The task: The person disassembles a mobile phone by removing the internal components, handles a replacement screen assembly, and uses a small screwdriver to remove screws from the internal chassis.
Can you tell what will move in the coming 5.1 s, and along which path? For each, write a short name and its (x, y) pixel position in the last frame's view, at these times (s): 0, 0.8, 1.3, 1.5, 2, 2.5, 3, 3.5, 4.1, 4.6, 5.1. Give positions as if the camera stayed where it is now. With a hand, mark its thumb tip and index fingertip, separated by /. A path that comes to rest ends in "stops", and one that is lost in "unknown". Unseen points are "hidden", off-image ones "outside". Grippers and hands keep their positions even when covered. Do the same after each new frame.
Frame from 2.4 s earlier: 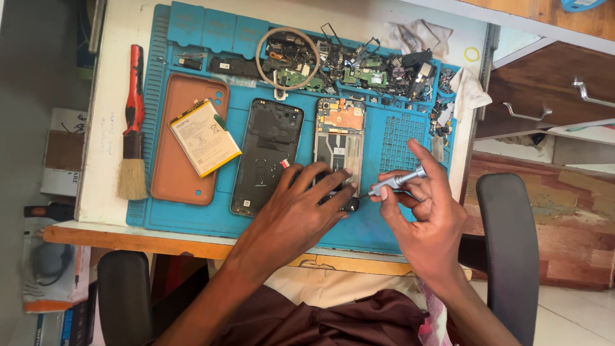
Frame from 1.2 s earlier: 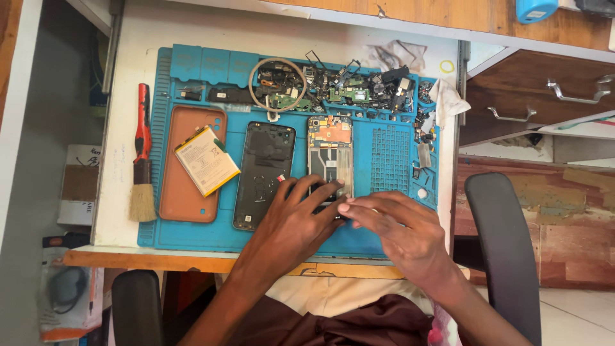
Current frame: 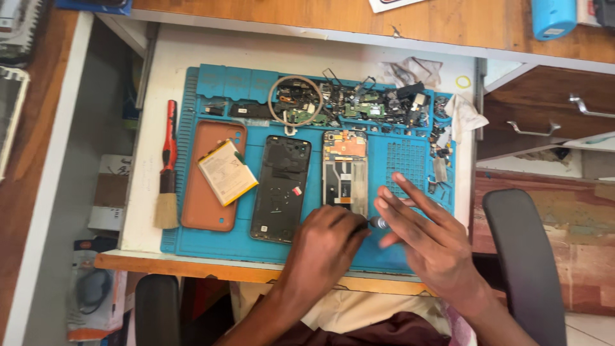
small blue-silver screwdriver: (380, 223) (386, 221) (395, 219) (393, 219) (385, 230) (380, 232) (412, 224) (393, 226) (382, 235) (386, 237) (387, 238)
left hand: (364, 234)/(362, 222) (366, 244)/(365, 218) (373, 240)/(369, 214) (380, 270)/(374, 206) (373, 274)/(371, 213) (365, 247)/(360, 215) (356, 227)/(352, 219) (284, 202)/(275, 191) (293, 194)/(275, 191) (351, 245)/(351, 225) (361, 245)/(361, 230)
right hand: (401, 219)/(380, 199) (419, 216)/(393, 190) (390, 226)/(396, 191) (390, 226)/(396, 192) (386, 234)/(384, 209) (412, 231)/(382, 208) (406, 228)/(431, 186) (398, 227)/(398, 191) (377, 240)/(380, 213) (405, 236)/(386, 208) (410, 233)/(388, 212)

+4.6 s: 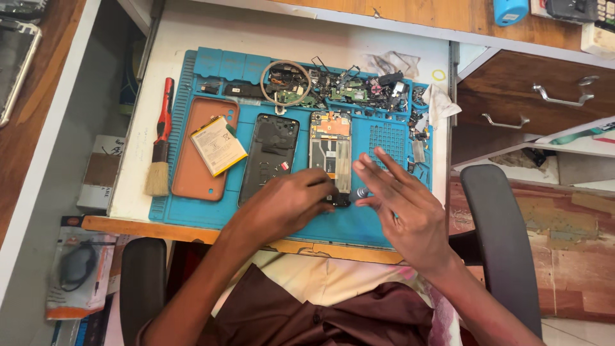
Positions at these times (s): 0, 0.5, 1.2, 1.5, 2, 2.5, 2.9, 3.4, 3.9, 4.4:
small blue-silver screwdriver: (359, 194) (360, 194) (368, 189) (378, 184) (356, 194) (347, 198) (342, 195) (343, 199) stops
left hand: (331, 212)/(331, 193) (340, 212)/(340, 199) (342, 215)/(337, 198) (323, 191)/(321, 185) (276, 163)/(260, 173) (277, 151)/(260, 170) (318, 191)/(313, 180) (323, 204)/(330, 195) (326, 205)/(333, 197) (327, 206)/(336, 196)
right hand: (378, 196)/(358, 164) (382, 192)/(359, 166) (370, 196)/(369, 156) (375, 191)/(391, 147) (363, 198)/(363, 159) (344, 208)/(345, 173) (366, 198)/(336, 173) (361, 196)/(340, 170) (369, 202)/(344, 174) (370, 198)/(346, 173)

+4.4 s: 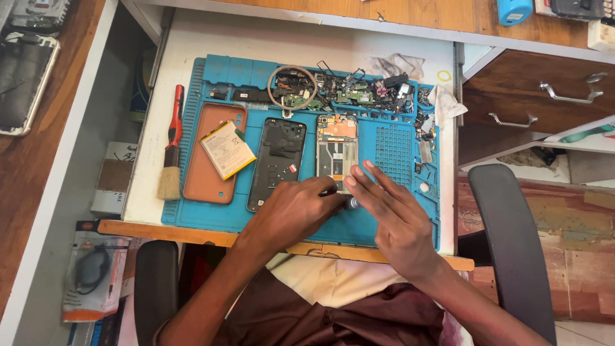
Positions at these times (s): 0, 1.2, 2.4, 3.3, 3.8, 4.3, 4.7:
small blue-silver screwdriver: (353, 202) (373, 181) (347, 190) (351, 193) (350, 196) (355, 190) (367, 177)
left hand: (333, 207)/(342, 198) (298, 171)/(286, 168) (335, 210)/(330, 193) (339, 207)/(333, 192) (343, 207)/(334, 195) (340, 205)/(334, 192) (305, 170)/(297, 169)
right hand: (375, 200)/(351, 175) (368, 189)/(389, 145) (363, 194)/(339, 173) (365, 193)/(349, 171) (378, 194)/(352, 170) (353, 195)/(355, 163) (361, 188)/(380, 144)

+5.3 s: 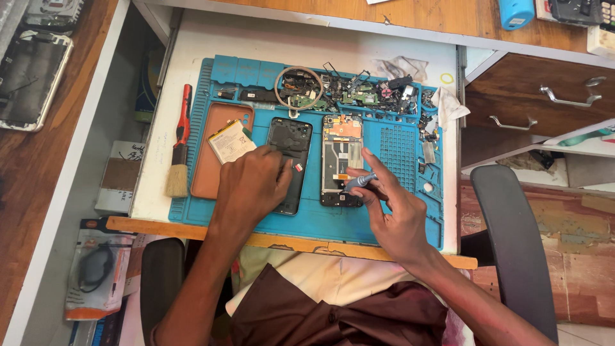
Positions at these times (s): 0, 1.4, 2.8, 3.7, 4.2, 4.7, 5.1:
small blue-silver screwdriver: (359, 182) (352, 188) (364, 185) (375, 178) (364, 178) (367, 184) (357, 187)
left hand: (290, 162)/(274, 174) (321, 191)/(319, 181) (329, 194)/(331, 184) (316, 188)/(312, 179) (322, 195)/(330, 184) (304, 176)/(300, 172) (287, 170)/(273, 173)
right hand: (359, 189)/(366, 149) (364, 189)/(352, 167) (363, 193)/(381, 154) (374, 184)/(394, 143) (364, 183)/(377, 144) (373, 188)/(378, 148) (365, 191)/(362, 154)

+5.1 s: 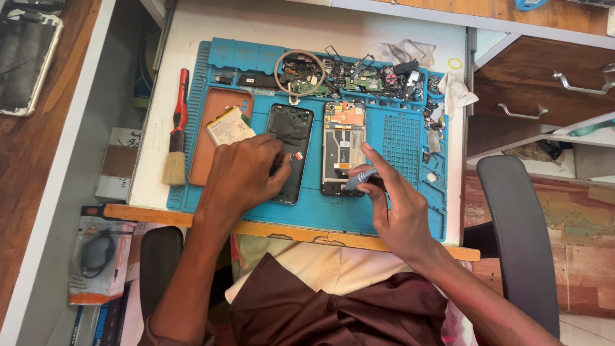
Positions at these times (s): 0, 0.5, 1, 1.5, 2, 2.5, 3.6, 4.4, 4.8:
small blue-silver screwdriver: (359, 179) (344, 187) (345, 193) (349, 192) (365, 176) (344, 179) (319, 190) (322, 184) (326, 183)
left hand: (288, 160)/(273, 164) (289, 163)/(273, 164) (334, 204)/(328, 184) (333, 199)/(334, 189) (301, 165)/(289, 165) (296, 169)/(277, 166) (309, 201)/(305, 184) (314, 194)/(309, 186) (316, 194)/(312, 187)
right hand: (368, 182)/(366, 145) (372, 190)/(340, 176) (360, 197)/(344, 178) (366, 197)/(347, 172) (358, 186)/(377, 141) (341, 189)/(348, 147) (340, 186)/(306, 175) (344, 181)/(314, 161) (352, 180)/(320, 161)

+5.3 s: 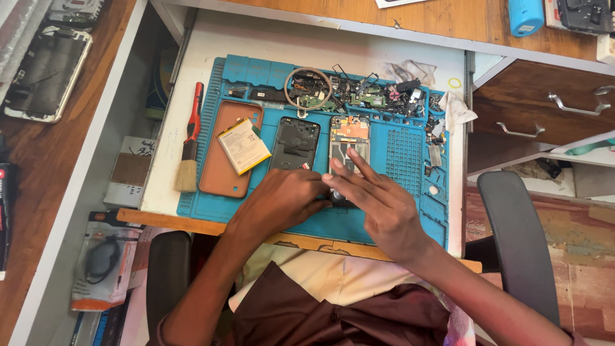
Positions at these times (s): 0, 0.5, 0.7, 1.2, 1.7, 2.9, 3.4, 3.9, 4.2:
small blue-silver screwdriver: (336, 194) (343, 187) (353, 181) (352, 180) (338, 186) (338, 188) (340, 186) (376, 159) (411, 148)
left hand: (327, 207)/(324, 191) (326, 207)/(325, 193) (328, 202)/(329, 192) (301, 171)/(287, 168) (315, 191)/(308, 177) (324, 197)/(323, 192) (321, 196)/(318, 192) (314, 185)/(305, 180) (296, 176)/(279, 177)
right hand: (368, 191)/(331, 172) (337, 201)/(340, 159) (349, 190)/(359, 149) (354, 187)/(355, 148) (369, 190)/(332, 165) (360, 188)/(335, 165) (345, 198)/(335, 165) (369, 167)/(383, 127) (405, 147)/(408, 117)

